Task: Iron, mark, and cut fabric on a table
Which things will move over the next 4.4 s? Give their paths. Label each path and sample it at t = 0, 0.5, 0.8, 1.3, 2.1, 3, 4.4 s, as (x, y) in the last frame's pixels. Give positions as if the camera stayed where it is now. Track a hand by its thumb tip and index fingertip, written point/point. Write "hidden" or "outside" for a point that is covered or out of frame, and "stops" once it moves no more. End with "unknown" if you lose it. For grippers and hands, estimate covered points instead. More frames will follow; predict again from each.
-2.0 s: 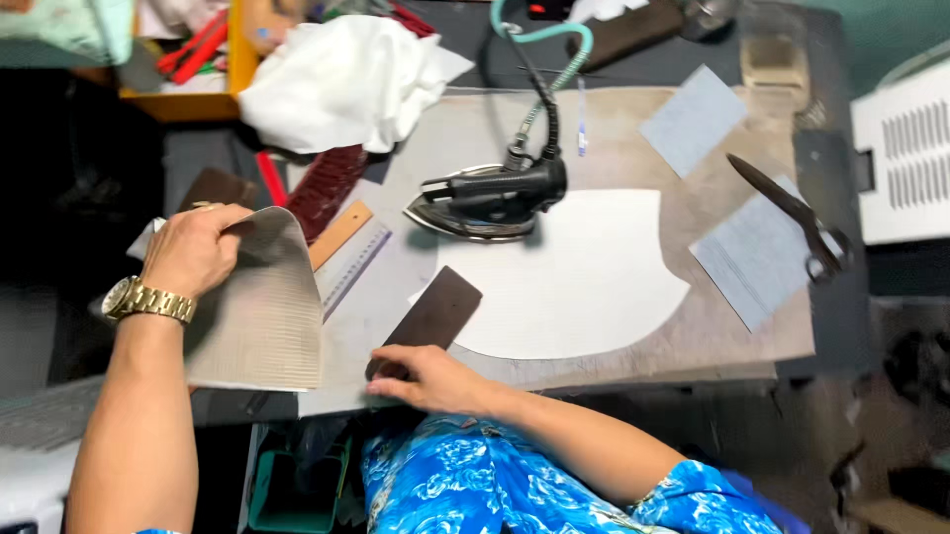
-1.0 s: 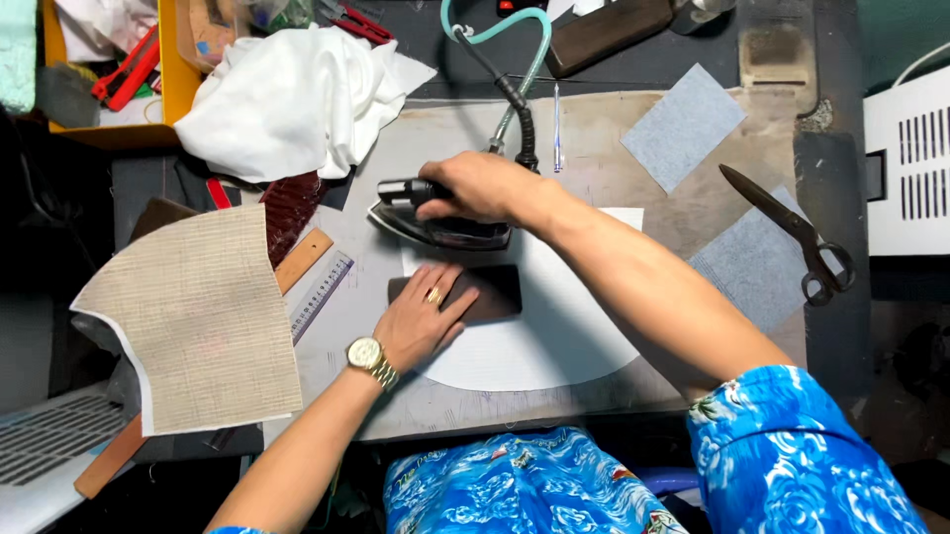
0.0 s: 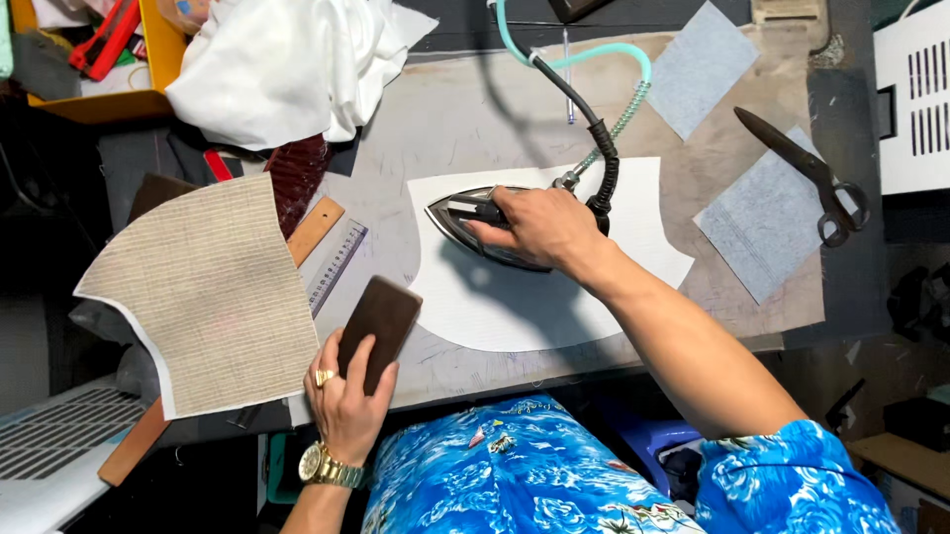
black steam iron: (505, 230) (490, 236) (476, 245) (467, 249) (467, 251) (467, 257) (479, 263)
dark brown rectangular pressing block: (376, 332) (363, 367) (363, 368) (363, 367) (336, 315) (338, 319) (340, 333)
left hand: (390, 359)/(370, 339) (375, 394)/(353, 376) (374, 394)/(353, 377) (376, 394)/(353, 377) (369, 337)/(333, 319) (368, 343)/(334, 322) (532, 362)/(529, 347)
right hand: (471, 226)/(515, 219) (461, 240)/(506, 227) (445, 251)/(491, 237) (435, 264)/(479, 241) (432, 271)/(474, 251) (426, 270)/(466, 254) (820, 208)/(817, 187)

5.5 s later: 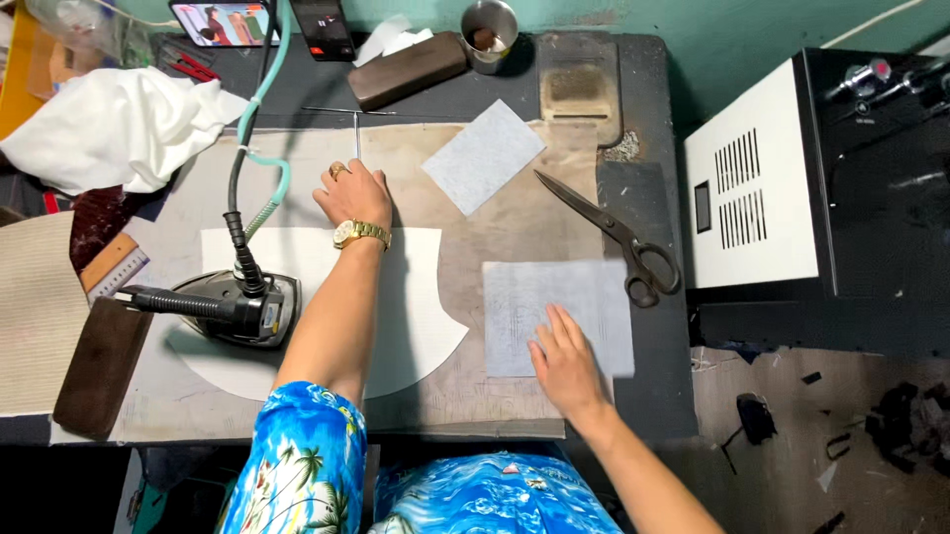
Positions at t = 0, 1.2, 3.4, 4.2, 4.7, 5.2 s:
blue-gray fabric rectangle with ruled lines: (557, 317) (538, 343) (522, 348) (533, 351) stops
blue ballpoint pen: (356, 141) (534, 327) (536, 329) (544, 357) stops
clear plastic ruler: (119, 276) (119, 276) hidden (460, 323) stops
left hand: (381, 175)/(359, 175) outside (105, 489)/(113, 486) (450, 323)/(465, 305) (455, 325)/(466, 311) (448, 327)/(459, 311)
right hand: (530, 342)/(537, 326) (517, 322)/(537, 309) (514, 340)/(521, 327) (523, 353)/(523, 353) stops

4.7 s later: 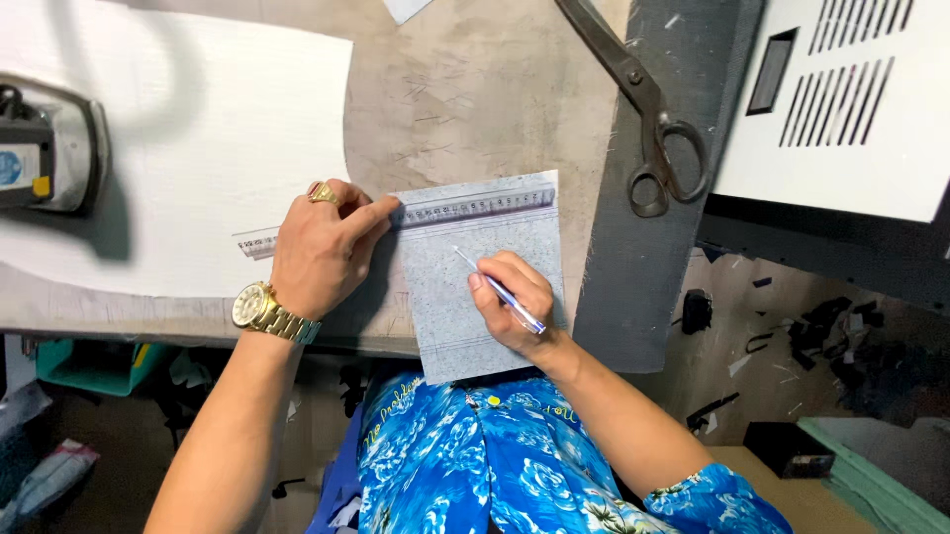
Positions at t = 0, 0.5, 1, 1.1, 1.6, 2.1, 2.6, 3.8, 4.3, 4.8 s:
blue ballpoint pen: (500, 292) (499, 288) (499, 288) (499, 288) (498, 287) (497, 288) (494, 284) (470, 240) (461, 239) (454, 247)
clear plastic ruler: (398, 217) (392, 218) (386, 220) (385, 220) (390, 220) (416, 227) stops
left hand: (379, 219)/(396, 201) (369, 221)/(386, 199) (369, 219)/(384, 204) (368, 219)/(384, 205) (365, 218)/(380, 203) (413, 266)/(394, 253) (426, 281)/(404, 213) stops
right hand: (473, 273)/(473, 270) (472, 270)/(474, 265) (472, 270)/(473, 268) (472, 270)/(472, 269) (471, 271)/(471, 266) (470, 269)/(472, 266) (466, 265)/(469, 259) (436, 226)/(435, 228) (430, 227)/(428, 229) (427, 236)/(420, 244)

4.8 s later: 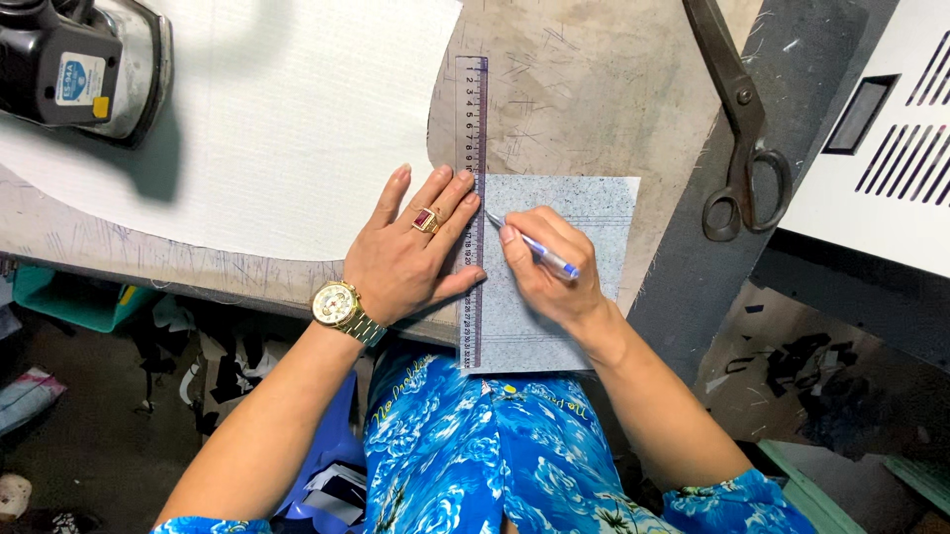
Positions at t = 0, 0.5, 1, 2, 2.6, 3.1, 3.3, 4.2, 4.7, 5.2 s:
blue-gray fabric rectangle with ruled lines: (543, 274) (537, 298) (538, 306) (538, 306) (538, 306) (544, 303) (537, 314) (538, 306) stops
blue ballpoint pen: (533, 245) (521, 346) (604, 321) (674, 284) (652, 266) (663, 281) (669, 280) (666, 260) (667, 257) (653, 271)
clear plastic ruler: (471, 214) (448, 255) (436, 260) (440, 260) (441, 263) (519, 268) (583, 260) stops
left hand: (485, 270)/(480, 194) (423, 279)/(465, 255) (514, 304)/(502, 255) (508, 297)/(503, 254) (509, 294)/(507, 255) (504, 263)/(524, 231) (581, 274)/(576, 214) (589, 294)/(584, 218) stops
right hand: (507, 229)/(496, 235) (496, 335)/(488, 323) (585, 303)/(572, 294) (653, 257)/(640, 257) (627, 242)/(616, 251) (644, 258)/(631, 251) (648, 259)/(636, 255) (635, 238)/(623, 247) (635, 235)/(621, 246) (623, 248)/(614, 264)

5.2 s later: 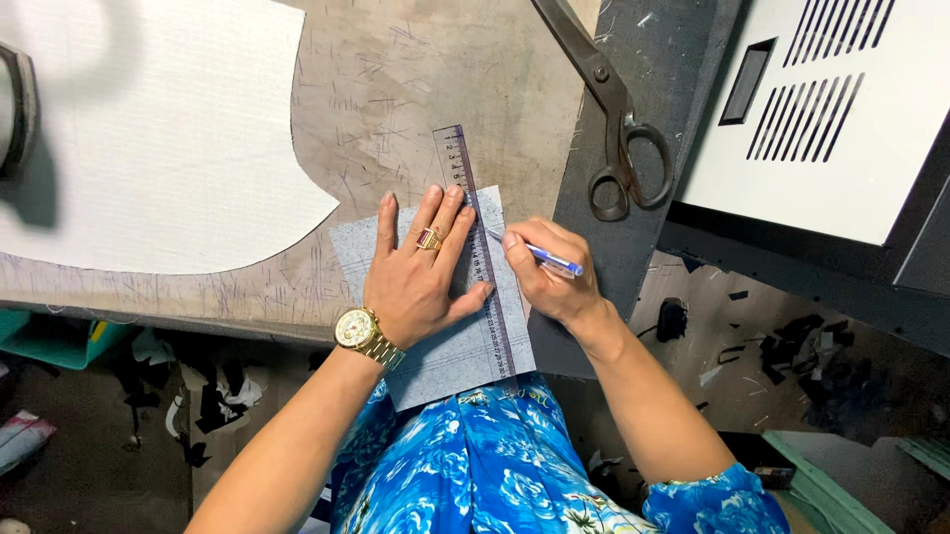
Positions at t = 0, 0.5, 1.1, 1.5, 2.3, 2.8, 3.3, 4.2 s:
black steam iron: (15, 111) (15, 111) (15, 111) (24, 101) (171, 164) (80, 146) (35, 171) outside
blue ballpoint pen: (534, 252) (480, 282) (479, 175) stops
left hand: (488, 282)/(473, 207) (455, 264)/(447, 210) outside outside outside outside outside outside
right hand: (507, 233)/(502, 250) (466, 271)/(457, 245) (141, 144)/(88, 109) outside outside outside outside outside

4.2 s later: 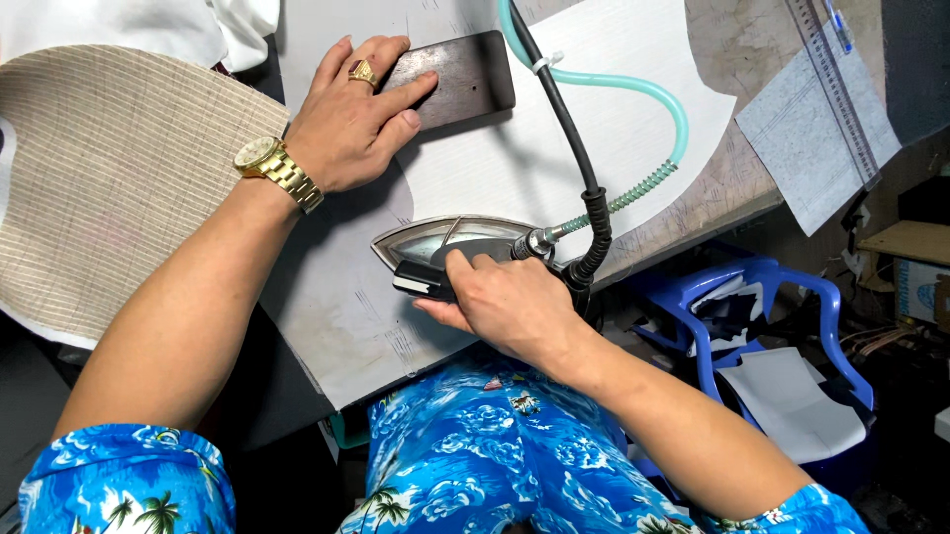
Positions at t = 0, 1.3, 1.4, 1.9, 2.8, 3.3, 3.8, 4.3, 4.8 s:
dark brown rectangular pressing block: (445, 85) (396, 104) (396, 104) (396, 104) (396, 104) (396, 104) hidden hidden hidden
blue-gray fabric rectangle with ruled lines: (818, 126) (823, 145) (819, 135) (780, 135) (719, 122) (730, 120) stops
blue ballpoint pen: (837, 24) (810, 15) outside outside outside stops
clear plastic ruler: (831, 82) (831, 82) (831, 82) outside (856, 47) stops
large tailor's scissors: outside outside outside outside outside outside (942, 159) (894, 160) (892, 156)
left hand: (414, 117)/(434, 81) (824, 173)/(843, 152) (821, 169)/(832, 144) (790, 172)/(788, 136) (711, 183)/(680, 161) (766, 134)/(761, 100) (783, 126)/(785, 91) (784, 121)/(780, 86) (786, 119)/(779, 84)
right hand: (418, 309)/(472, 278) (813, 30)/(822, 19) (823, 19)/(830, 5) (836, 21)/(840, 8) outside outside outside/(923, 208) (928, 203)/(873, 204) (918, 204)/(878, 208)

